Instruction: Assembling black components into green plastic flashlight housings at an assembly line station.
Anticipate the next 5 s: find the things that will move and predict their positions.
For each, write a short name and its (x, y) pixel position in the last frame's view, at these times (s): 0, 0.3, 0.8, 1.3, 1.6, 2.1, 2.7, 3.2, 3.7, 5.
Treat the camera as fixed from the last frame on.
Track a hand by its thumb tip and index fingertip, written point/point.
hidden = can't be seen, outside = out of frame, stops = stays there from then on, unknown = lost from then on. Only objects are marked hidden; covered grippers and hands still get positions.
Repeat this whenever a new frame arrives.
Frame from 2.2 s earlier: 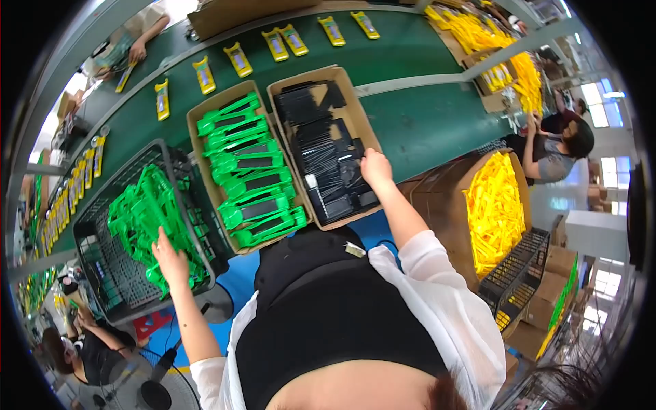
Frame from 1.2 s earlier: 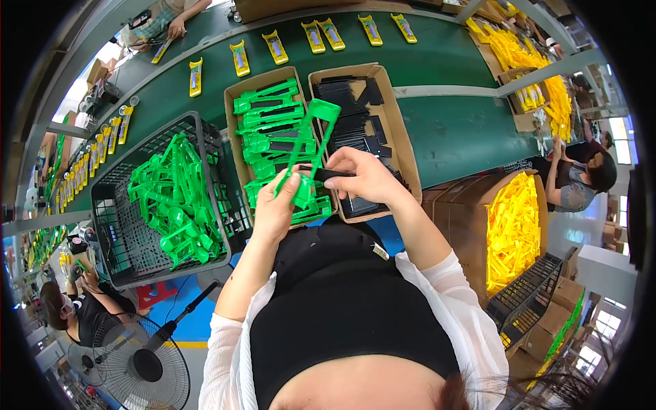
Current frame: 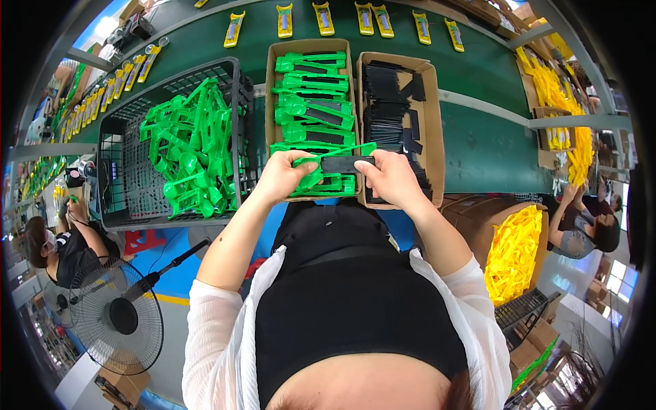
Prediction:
green flashlight housing: (326, 164) (331, 170) (334, 174) (342, 172) (311, 148) (309, 145) (312, 97) (312, 103) (312, 109) (312, 109)
black rectangular panel: (345, 164) (345, 167) (342, 173) (351, 171) (310, 142) (309, 138) (321, 99) (318, 104) (316, 109) (316, 109)
black rectangular panel: hidden hidden hidden hidden hidden hidden hidden hidden (412, 142) (370, 151)
left hand: (316, 167)/(319, 163) (318, 170)/(323, 165) (324, 177)/(319, 173) (342, 171)/(329, 167) (317, 138)/(321, 149) (316, 137)/(319, 150) (318, 110)/(316, 95) (327, 128)/(332, 110) (190, 121)/(189, 115) (297, 148)/(333, 145)
right hand: (358, 165)/(370, 175) (357, 165)/(374, 170) (357, 170)/(372, 175) (344, 179)/(362, 164) (391, 147)/(381, 148) (396, 167)/(395, 174) (393, 183)/(395, 184) (403, 144)/(412, 144) (411, 152)/(416, 149) (383, 165)/(384, 166)

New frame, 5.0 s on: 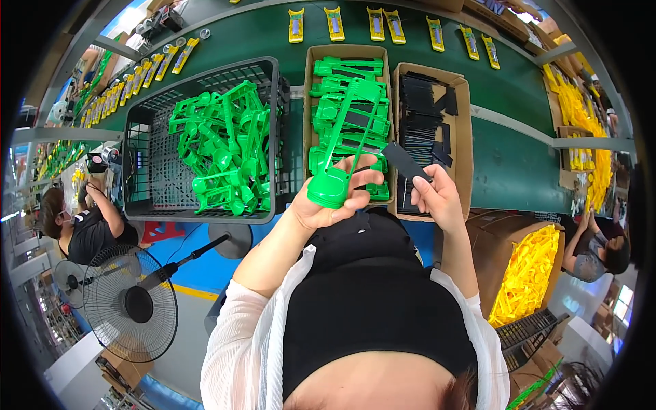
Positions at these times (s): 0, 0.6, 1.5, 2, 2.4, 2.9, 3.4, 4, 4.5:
green flashlight housing: (345, 143) (362, 168) (363, 181) (369, 183) (349, 177) (349, 171) stops
black rectangular panel: (406, 164) (396, 180) (371, 179) (373, 183) (358, 178) (357, 171) stops
green flashlight housing: hidden hidden hidden hidden hidden hidden (265, 119) (375, 159) (367, 177)
black rectangular panel: hidden hidden hidden hidden hidden (455, 159) (437, 162) (429, 167) (386, 176)
left hand: (338, 156)/(373, 156) (348, 180)/(350, 171) (345, 179)/(351, 174) (368, 187)/(353, 183) (358, 191)/(361, 164) (272, 134)/(269, 124) (268, 143)/(280, 151) (348, 172)/(354, 170) (347, 174)/(350, 170)
right hand: (417, 178)/(418, 179) (416, 177)/(417, 183) (390, 172)/(415, 163) (380, 185)/(396, 181) (397, 169)/(403, 162) (454, 165)/(454, 168) (442, 167)/(440, 168) (439, 174)/(441, 176) (402, 175)/(404, 182)

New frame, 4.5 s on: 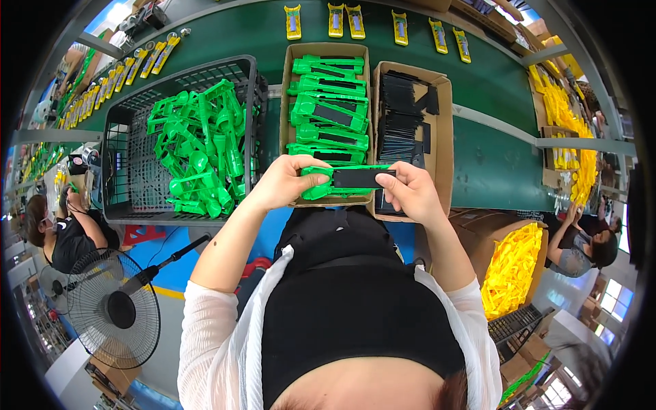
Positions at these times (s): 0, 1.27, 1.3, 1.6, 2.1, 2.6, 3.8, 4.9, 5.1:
green flashlight housing: (343, 179) (355, 194) (352, 195) (343, 178) (364, 174) (332, 150) (332, 137) stops
black rectangular panel: (363, 178) hidden hidden (349, 177) (371, 176) hidden (337, 142) stops
green flashlight housing: hidden hidden hidden hidden hidden hidden (238, 140) (337, 182) (331, 185)
black rectangular panel: hidden hidden hidden hidden hidden (430, 135) (418, 156) (353, 181) (347, 183)
left hand: (324, 175)/(328, 171) (313, 209)/(333, 197) (312, 208)/(332, 196) (322, 181)/(321, 172) (355, 181)/(346, 177) (347, 160)/(343, 129) (205, 166)/(201, 162) (318, 179)/(322, 174) (313, 180)/(319, 179)
right hand: (381, 176)/(383, 183) (391, 185)/(408, 177) (391, 183)/(410, 174) (366, 176)/(384, 179) (355, 187)/(371, 151) (424, 145)/(433, 147) (419, 167)/(419, 169) (371, 180)/(373, 186) (366, 180)/(371, 187)

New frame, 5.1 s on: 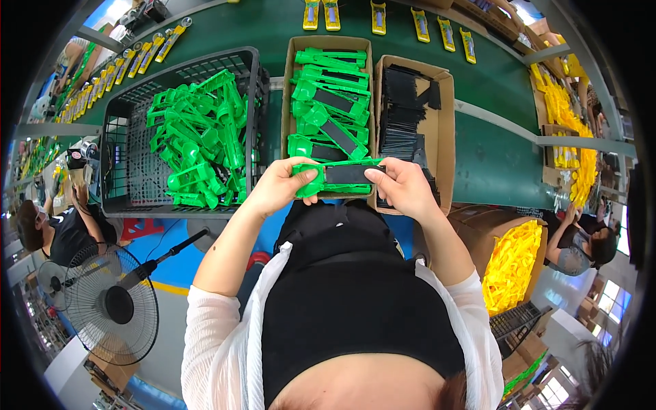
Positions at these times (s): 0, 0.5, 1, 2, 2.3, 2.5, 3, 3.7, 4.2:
green flashlight housing: (334, 132) (334, 132) (334, 132) (334, 132) (334, 132) (334, 132) (334, 132) (327, 119) (322, 121)
black rectangular panel: (339, 136) (339, 136) (339, 136) (339, 136) (339, 136) (339, 136) (339, 136) (334, 118) (327, 120)
green flashlight housing: (334, 176) (334, 172) (341, 168) (344, 180) (355, 177) (341, 153) (333, 141) (338, 161) (328, 155)
black rectangular panel: (351, 174) (344, 168) (348, 165) (347, 178) (349, 165) (349, 157) (344, 141) (345, 161) (337, 155)
left hand: (317, 170)/(322, 170) (314, 173)/(319, 173) (316, 170)/(321, 171) (348, 188)/(331, 186) (360, 181)/(342, 175) (344, 176)/(350, 146) (342, 169)/(336, 134) (341, 123)/(320, 101) (225, 127)/(217, 126)
right hand: (370, 171)/(374, 179) (358, 168)/(378, 163) (367, 166)/(375, 159) (348, 200)/(361, 175) (351, 198)/(369, 168) (398, 173)/(404, 167) (396, 170)/(403, 153) (389, 182)/(402, 185) (354, 171)/(351, 165)

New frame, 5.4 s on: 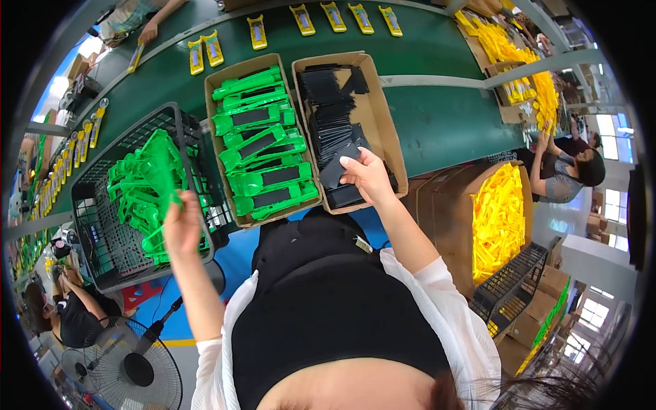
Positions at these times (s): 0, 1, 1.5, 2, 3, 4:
green flashlight housing: (166, 179) (296, 172) (268, 196) (267, 197) (283, 195) (296, 186)
black rectangular panel: (339, 166) (281, 160) (279, 189) (279, 190) (288, 193) (307, 186)
left hand: (166, 202)/(172, 195) (273, 208)/(273, 181) (249, 197)/(254, 191) (248, 198)/(252, 192) (282, 200)/(259, 206) (245, 208)/(229, 170)
right hand: (343, 159)/(344, 157) (311, 168)/(311, 179) (296, 183)/(313, 191) (295, 184)/(313, 194) (293, 189)/(308, 178) (336, 205)/(336, 184)

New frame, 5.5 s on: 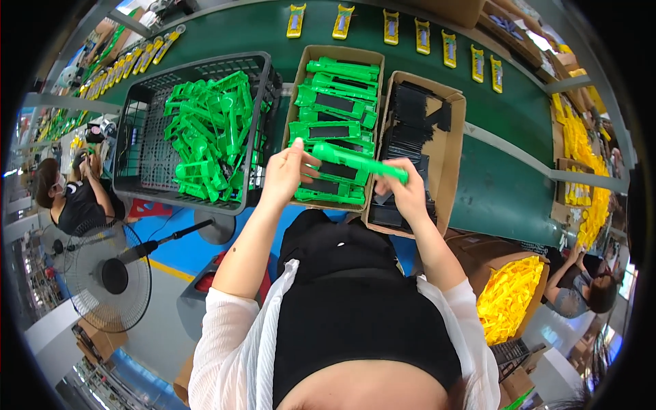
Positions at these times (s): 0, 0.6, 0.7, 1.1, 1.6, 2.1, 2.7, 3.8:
green flashlight housing: (359, 162) (331, 130) (330, 131) (322, 133) stops
green flashlight housing: hidden hidden hidden hidden hidden (285, 170) (304, 167) (342, 186)
black rectangular panel: hidden hidden hidden (401, 189) (401, 179) (361, 153) (368, 164) (370, 139)
left hand: (299, 141)/(311, 162) (348, 132)/(347, 104) (353, 142)/(351, 112) (276, 101)/(270, 91) (248, 124)/(235, 116) (267, 187)/(283, 175) (287, 187)/(305, 182) (323, 198)/(329, 192)
right hand: (385, 172)/(385, 165) (397, 176)/(405, 191) (393, 181)/(407, 194) (405, 179)/(409, 189) (397, 174)/(403, 185) (371, 145)/(370, 149) (376, 155)/(376, 159) (369, 125)/(364, 122)

